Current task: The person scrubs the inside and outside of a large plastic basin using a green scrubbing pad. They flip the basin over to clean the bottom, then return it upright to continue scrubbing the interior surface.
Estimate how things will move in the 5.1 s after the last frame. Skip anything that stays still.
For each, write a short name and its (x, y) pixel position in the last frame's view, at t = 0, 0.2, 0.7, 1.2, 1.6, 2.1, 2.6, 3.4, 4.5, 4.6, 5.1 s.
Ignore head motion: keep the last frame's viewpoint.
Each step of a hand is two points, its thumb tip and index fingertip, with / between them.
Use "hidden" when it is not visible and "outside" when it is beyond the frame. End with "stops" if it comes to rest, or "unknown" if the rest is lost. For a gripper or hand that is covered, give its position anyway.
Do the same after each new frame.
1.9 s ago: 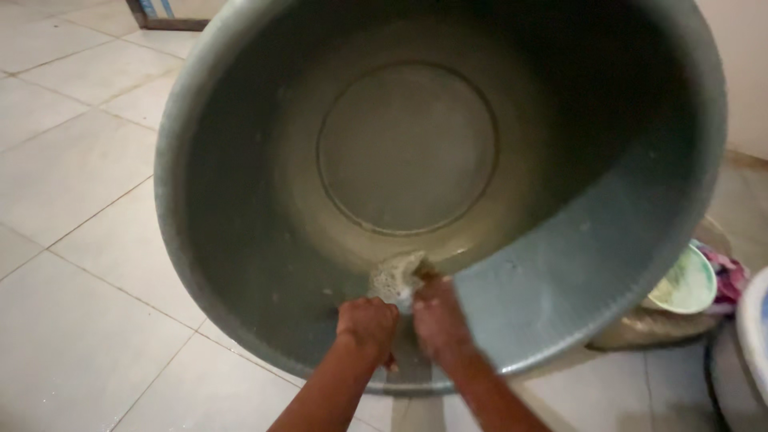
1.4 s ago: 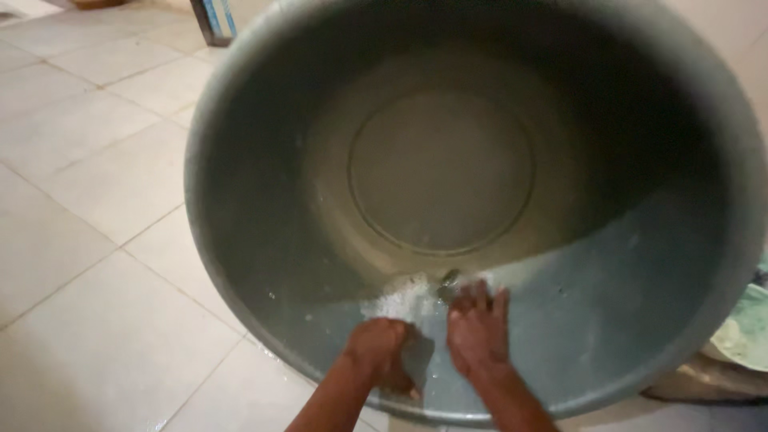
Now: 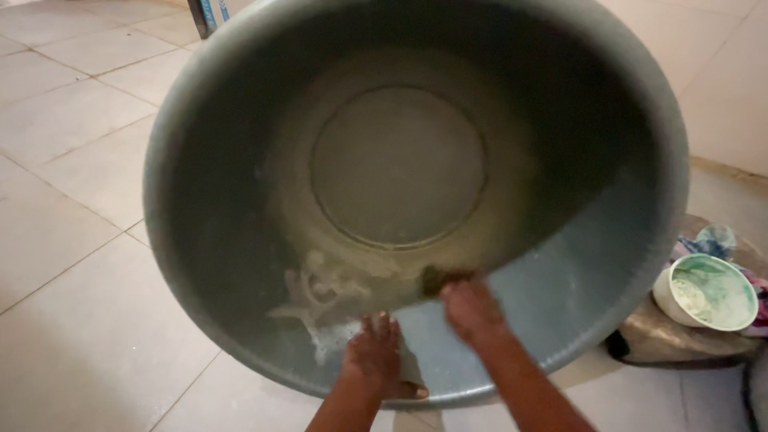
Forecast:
large gray-green plastic basin: (410, 190) (424, 192) (427, 198) (464, 211) (448, 213) (369, 180) (386, 200) (412, 223) (448, 137) (447, 138) (389, 204)
green scrubbing pad: (437, 281) (418, 285) (381, 313) (403, 344) (434, 342) (438, 293) hidden hidden outside (594, 2) (445, 93)
left hand: (422, 402)/(392, 319) (419, 402)/(392, 322) (385, 402)/(364, 328) (379, 396)/(364, 314) (368, 423)/(366, 328) (360, 359)/(364, 312) (315, 296)/(318, 259) (306, 347)/(327, 300) outside/(338, 60) (312, 12)/(331, 87) (253, 186)/(270, 233)
right hand: (447, 304)/(445, 307) (438, 307)/(430, 295) (392, 366)/(388, 325) (405, 413)/(419, 355) (462, 408)/(452, 351) (477, 325)/(474, 308) (444, 296)/(434, 284) (475, 364)/(454, 336) outside (606, 23)/(609, 27) (455, 135)/(446, 106)

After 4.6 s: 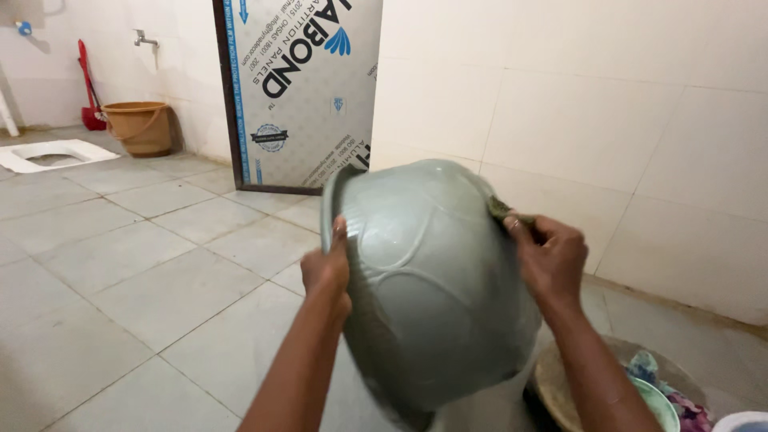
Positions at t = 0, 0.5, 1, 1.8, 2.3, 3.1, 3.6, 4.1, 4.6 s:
large gray-green plastic basin: (426, 288) (387, 332) (370, 362) (389, 366) (382, 356) (383, 351) (384, 355) (387, 364) (383, 358)
green scrubbing pad: (504, 214) (424, 259) (373, 305) (472, 334) (471, 337) (399, 354) (436, 335) (450, 339) (437, 319)
left hand: (344, 216)/(349, 252) (285, 317)/(290, 356) (273, 358)/(230, 424) (381, 321)/(342, 296) (369, 337)/(351, 306) (365, 321)/(352, 309) (363, 330)/(343, 302) (364, 334)/(346, 307) (364, 330)/(343, 298)
right hand: (512, 226)/(516, 226) (432, 285)/(425, 266) (400, 315)/(391, 292) (463, 338)/(467, 323) (458, 337)/(476, 325) (377, 400)/(387, 361) (416, 377)/(427, 340) (435, 361)/(447, 333) (418, 342)/(424, 316)

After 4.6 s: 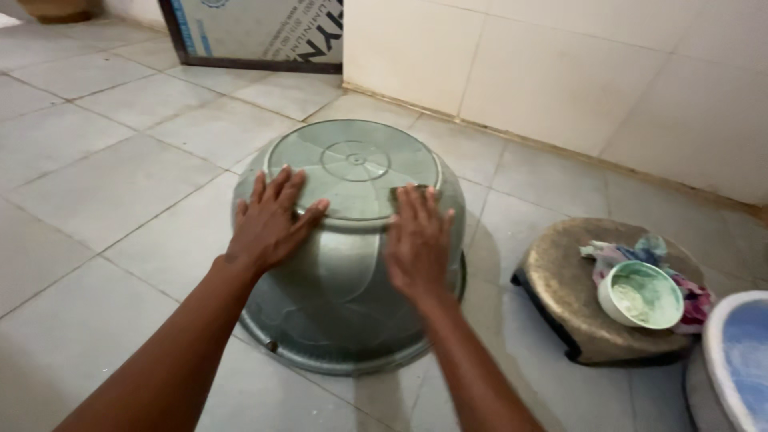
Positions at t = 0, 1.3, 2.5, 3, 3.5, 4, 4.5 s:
large gray-green plastic basin: (348, 240) (363, 257) stops
green scrubbing pad: (410, 194) (427, 198) (367, 219) (443, 235) (339, 292) (344, 275) (386, 290)
left hand: (323, 210)/(299, 175) (402, 287)/(370, 214) (356, 292)/(337, 194) (355, 238)/(332, 193) stops
right hand: (386, 221)/(395, 192) (421, 216)/(419, 199) (388, 253)/(386, 221) (408, 280)/(441, 240) (326, 346)/(348, 290) (314, 334)/(322, 289) (345, 327)/(380, 288)

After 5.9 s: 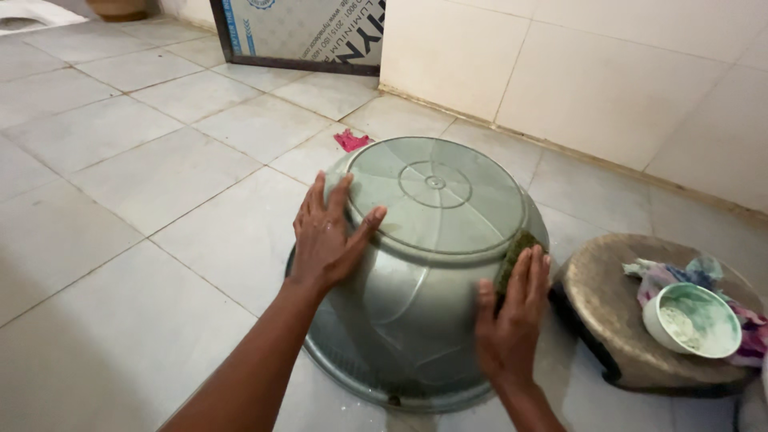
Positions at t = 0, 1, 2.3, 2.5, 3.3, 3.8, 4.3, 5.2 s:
large gray-green plastic basin: (418, 266) (424, 242) (407, 261) (407, 246) (412, 253) (402, 251) (408, 254) (408, 255)
green scrubbing pad: (516, 256) (463, 204) (499, 228) (436, 246) (476, 225) (444, 229) (482, 228) (433, 238)
left hand: (381, 211)/(346, 175) (390, 264)/(372, 176) (414, 312)/(434, 233) (412, 300)/(413, 209) (405, 316)/(417, 220) (402, 313)/(401, 215) (407, 321)/(397, 211) (399, 306)/(396, 210)
right hand: (488, 279)/(531, 249) (464, 218)/(464, 194) (488, 250)/(504, 224) (420, 292)/(437, 257) (464, 257)/(479, 222) (446, 268)/(447, 228) (478, 268)/(484, 233) (421, 292)/(427, 251)

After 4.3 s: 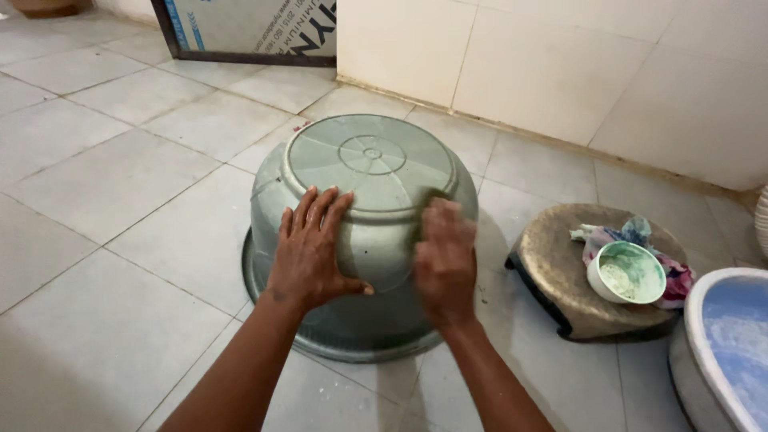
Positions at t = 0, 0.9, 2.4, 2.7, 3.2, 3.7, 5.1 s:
large gray-green plastic basin: (362, 234) (363, 235) (364, 235) (380, 233) stops
green scrubbing pad: (431, 204) (384, 216) (449, 181) (375, 215) (379, 218) (365, 220) (414, 187)
left hand: (366, 298)/(349, 194) (358, 285)/(347, 192) (378, 281)/(358, 196) (365, 284)/(352, 190) (364, 291)/(345, 190) (360, 269)/(346, 183) (356, 259)/(318, 170)
right hand: (430, 243)/(434, 209) (376, 268)/(379, 229) (436, 197)/(451, 174) (373, 271)/(377, 232) (377, 275)/(380, 236) (369, 272)/(369, 235) (405, 215)/(411, 190)

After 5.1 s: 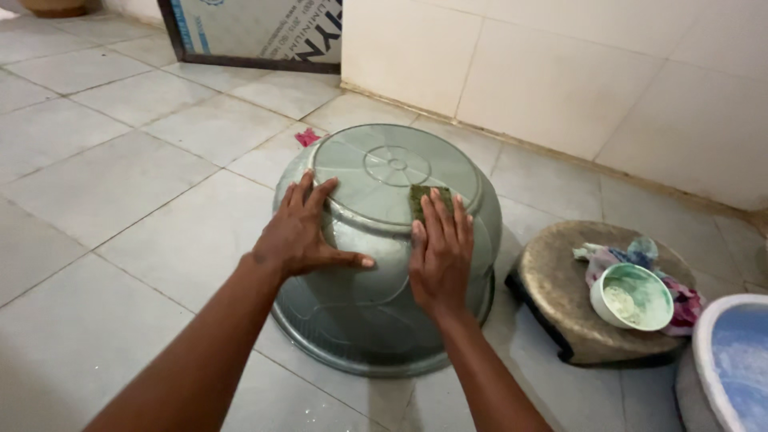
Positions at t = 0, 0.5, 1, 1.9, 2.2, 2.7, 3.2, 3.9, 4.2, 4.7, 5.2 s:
green scrubbing pad: (428, 200) (395, 214) (387, 223) (389, 233) (410, 239) (381, 237) (411, 271) (436, 248) (423, 262) (454, 318) (437, 227)
left hand: (368, 272)/(331, 179) (388, 258)/(378, 189) (374, 274)/(371, 184) (374, 313)/(367, 210) (375, 314)/(365, 211) (371, 293)/(369, 197) (379, 314)/(364, 206) (372, 318)/(363, 217) (376, 320)/(360, 220) (366, 324)/(362, 232) (363, 326)/(358, 241)
right hand: (419, 229)/(425, 203) (390, 247)/(396, 216) (378, 282)/(382, 245) (397, 261)/(390, 235) (408, 266)/(419, 252) (367, 293)/(371, 251) (374, 326)/(403, 285) (401, 293)/(434, 255) (378, 312)/(407, 272) (392, 340)/(445, 312) (382, 268)/(423, 231)

